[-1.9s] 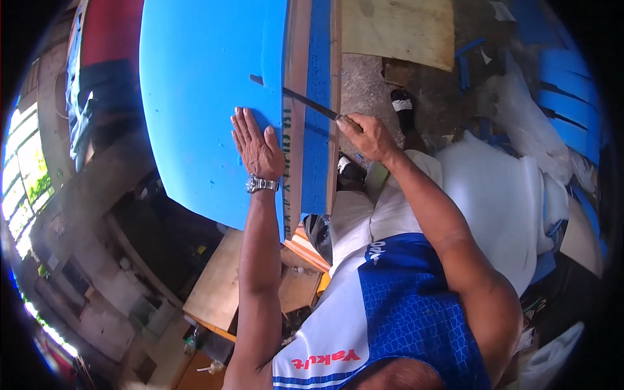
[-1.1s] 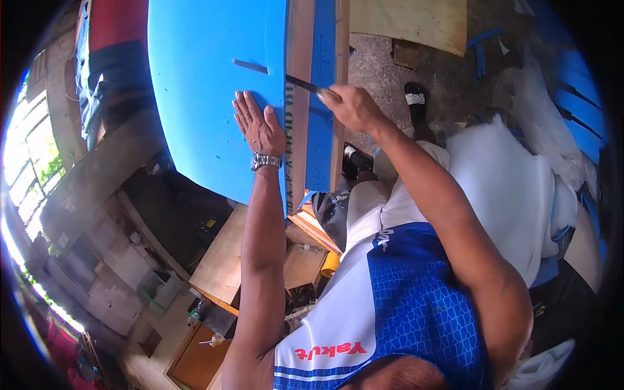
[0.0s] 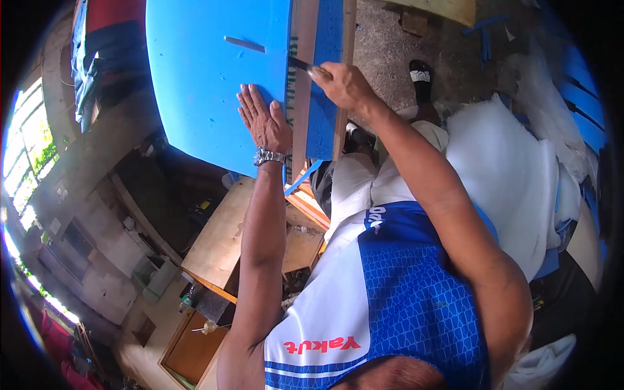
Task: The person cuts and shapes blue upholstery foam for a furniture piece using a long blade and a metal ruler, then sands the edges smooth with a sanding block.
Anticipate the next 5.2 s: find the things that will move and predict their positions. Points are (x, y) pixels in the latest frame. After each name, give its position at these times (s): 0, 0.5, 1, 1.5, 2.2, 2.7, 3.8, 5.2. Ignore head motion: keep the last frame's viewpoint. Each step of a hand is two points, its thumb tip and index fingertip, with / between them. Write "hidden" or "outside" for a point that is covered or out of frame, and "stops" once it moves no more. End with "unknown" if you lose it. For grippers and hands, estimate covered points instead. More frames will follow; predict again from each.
long-bladed knife: (295, 62) (291, 77) (293, 95) (306, 121) (291, 130) (295, 144) (300, 168) (359, 189)
long thin blue foam strip: (277, 37) (277, 37) (277, 37) (277, 37) (277, 37) (277, 37) (277, 37) (247, 16)
right hand: (314, 73)/(323, 77) (311, 87)/(321, 91) (319, 106)/(327, 110) (334, 137)/(340, 140) (311, 141)/(319, 142) (320, 159)/(325, 157) (328, 179)/(332, 176) (386, 192)/(390, 186)

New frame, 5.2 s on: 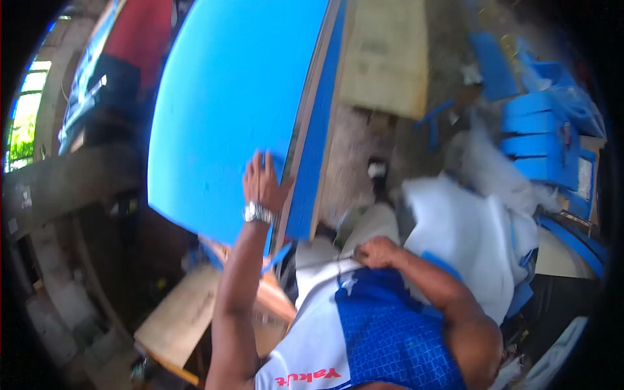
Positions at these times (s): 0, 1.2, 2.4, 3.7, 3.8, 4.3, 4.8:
long-bladed knife: (333, 260) (411, 93) (389, 110) (511, 134) (524, 136) (502, 31) (504, 39)
long thin blue foam strip: (293, 97) (159, 301) (217, 330) hidden hidden hidden hidden
left hand: (291, 180)/(267, 151) (323, 323)/(326, 321) (234, 201)/(208, 203) (331, 31)/(301, 27) (326, 34)/(299, 38) (430, 80)/(423, 84) outside
right hand: (358, 259)/(360, 256) (425, 118)/(421, 123) (400, 151)/(397, 147) (509, 150)/(508, 152) (522, 147)/(521, 150) (512, 48)/(511, 48) (506, 43)/(506, 48)

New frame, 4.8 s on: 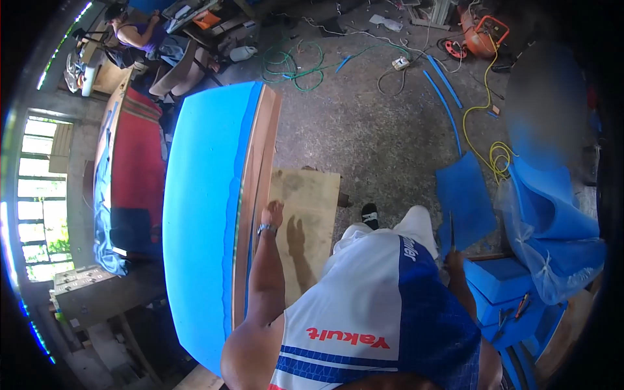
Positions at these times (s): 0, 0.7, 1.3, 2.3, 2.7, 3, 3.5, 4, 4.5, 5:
long-bladed knife: (452, 237) (476, 96) hidden (319, 10) (288, 15) (243, 29) (151, 94) (203, 82) (229, 81) (244, 78)
left hand: (282, 206)/(279, 202) (301, 89)/(290, 91) (286, 76)/(279, 83) (321, 71)/(325, 79) (276, 86)/(279, 95) (294, 72)/(295, 75) (296, 48)/(299, 49) (280, 51)/(280, 53) (261, 66)/(264, 68) (263, 81)/(266, 83)
right hand: (449, 248)/(446, 254) (478, 114)/(479, 116) (426, 69)/(427, 71) (331, 6)/(331, 8) (300, 9)/(304, 9) (250, 22)/(254, 22) (163, 77)/(164, 81) (191, 73)/(192, 80) (212, 78)/(214, 83) (224, 75)/(231, 79)

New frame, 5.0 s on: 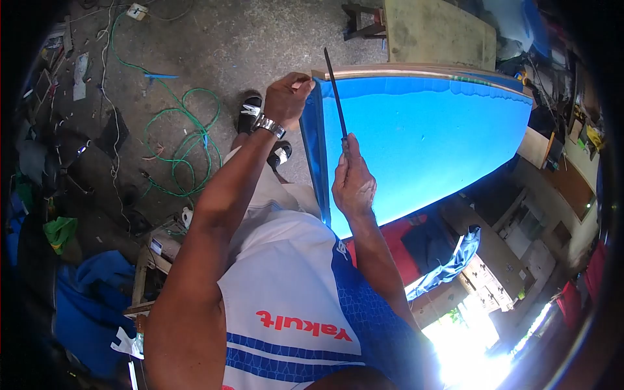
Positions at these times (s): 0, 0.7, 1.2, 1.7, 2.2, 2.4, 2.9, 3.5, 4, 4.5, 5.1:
long-bladed knife: (339, 109) (380, 213) (367, 266) (358, 283) (380, 285) (389, 286) (396, 270) (410, 272) (431, 284) (456, 298) (426, 257)
long metal ruler: hidden (455, 246) (455, 246) (455, 246) (455, 246) (455, 246) (455, 246) (450, 257) (438, 269) (457, 257) (425, 194)
left hand: (314, 85)/(309, 82) (351, 127)/(370, 102) (357, 174)/(372, 154) unknown
right hand: (346, 159)/(354, 135) (359, 234)/(363, 233) (355, 274)/(350, 268) (346, 281)/(345, 278) (374, 281)/(370, 282) (382, 283)/(379, 284) (393, 269)/(391, 269) (411, 271)/(409, 270) (448, 288)/(451, 280) (457, 288)/(460, 279) (407, 264)/(404, 258)

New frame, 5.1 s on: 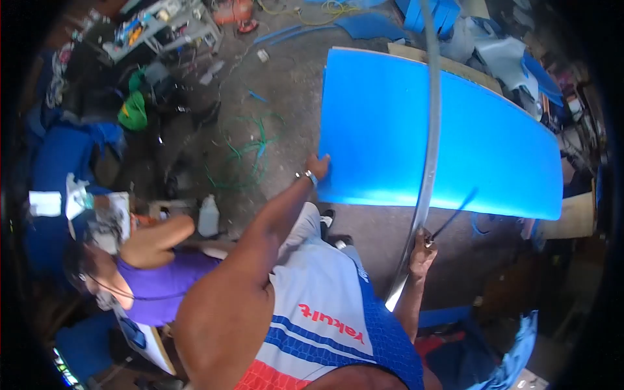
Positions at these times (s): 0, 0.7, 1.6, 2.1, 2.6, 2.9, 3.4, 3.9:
long-bladed knife: (449, 219) (352, 172) (350, 177) (359, 179) (360, 185) (360, 188) (357, 187) (349, 174)
long metal ruler: (432, 151) (349, 116) (350, 121) (360, 151) (358, 145) (356, 139) (352, 129) (351, 111)
left hand: (327, 155)/(316, 155) (329, 89)/(327, 86) (331, 97)/(328, 86) (313, 107)/(315, 101) (306, 136)/(311, 137) (308, 144)/(312, 147) (297, 96)/(300, 99) (339, 34)/(333, 37)
right hand: (420, 231)/(416, 232) (334, 178)/(336, 186) (329, 184)/(332, 188) (332, 188)/(332, 198) (332, 195)/(334, 202) (332, 198)/(335, 204) (332, 194)/(335, 200) (336, 173)/(341, 183)

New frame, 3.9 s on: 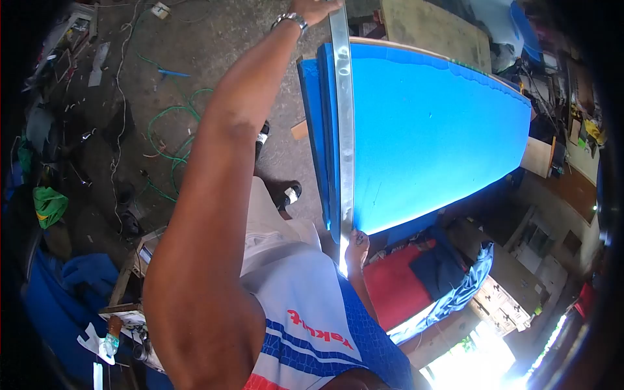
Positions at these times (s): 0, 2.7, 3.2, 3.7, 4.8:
long-bladed knife: (365, 224) hidden (366, 217) hidden (375, 67)
long metal ruler: (345, 122) hidden (345, 139) hidden (344, 107)

